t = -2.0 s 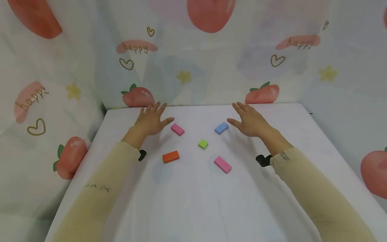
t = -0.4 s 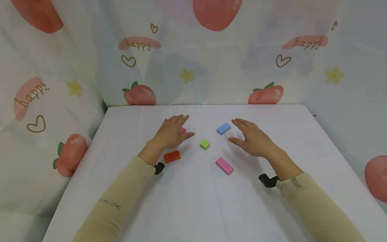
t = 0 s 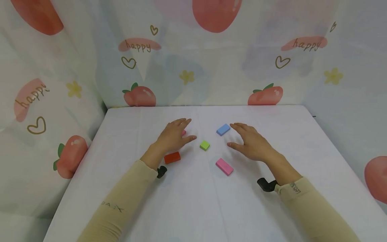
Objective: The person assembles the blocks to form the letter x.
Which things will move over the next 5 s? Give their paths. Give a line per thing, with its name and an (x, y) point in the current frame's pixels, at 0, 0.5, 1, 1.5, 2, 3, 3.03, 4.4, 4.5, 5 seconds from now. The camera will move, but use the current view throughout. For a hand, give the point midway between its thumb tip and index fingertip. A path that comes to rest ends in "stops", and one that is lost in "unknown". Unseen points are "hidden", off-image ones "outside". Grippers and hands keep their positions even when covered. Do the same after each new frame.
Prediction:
left hand: (200, 129) (202, 130) (204, 134) (208, 138) (210, 142) stops
right hand: (236, 135) (236, 137) (234, 142) (232, 148) (231, 158) (228, 165) (228, 165) (225, 162) stops

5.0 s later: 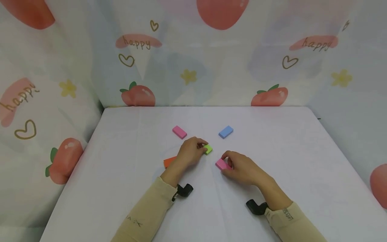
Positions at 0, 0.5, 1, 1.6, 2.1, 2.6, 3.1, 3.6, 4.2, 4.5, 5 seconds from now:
pink rectangular block: (223, 166) (223, 165) (223, 165) (222, 163) (221, 162) (220, 162) (219, 161) (218, 160) (217, 159) stops
right hand: (228, 165) (229, 165) (229, 164) (228, 163) (226, 162) (226, 161) (225, 161) (224, 160) (223, 159) (222, 158) (221, 156)

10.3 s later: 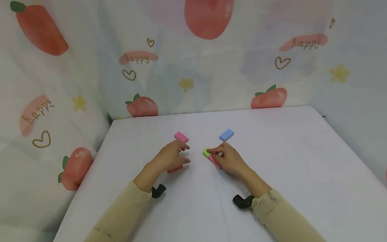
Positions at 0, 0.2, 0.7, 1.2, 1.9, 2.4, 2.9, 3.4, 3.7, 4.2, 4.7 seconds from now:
orange rectangular block: (175, 168) (175, 168) (176, 165) (176, 165) (179, 164) (183, 163) (188, 163) (190, 163) (192, 162) (193, 161) (195, 161)
left hand: (196, 154) (191, 158) (186, 164) (185, 165) (188, 164) (191, 164) (196, 164) (199, 164) (200, 163) (201, 162) (203, 161)

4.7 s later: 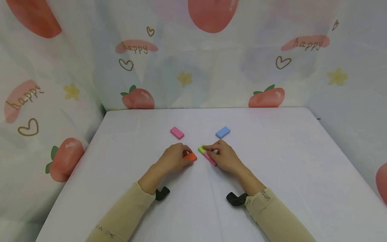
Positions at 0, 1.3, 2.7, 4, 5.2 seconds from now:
left hand: (199, 158) (205, 154) (205, 153) (207, 150) (207, 149)

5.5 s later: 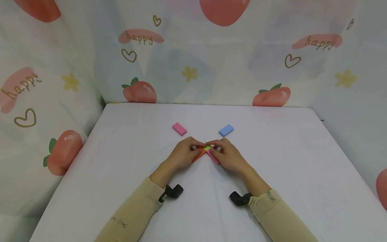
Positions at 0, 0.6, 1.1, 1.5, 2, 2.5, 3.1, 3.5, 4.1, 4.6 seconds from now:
right hand: (215, 147) (217, 146) (219, 144) (222, 140) (227, 132) (233, 128) (233, 128) (232, 129) stops

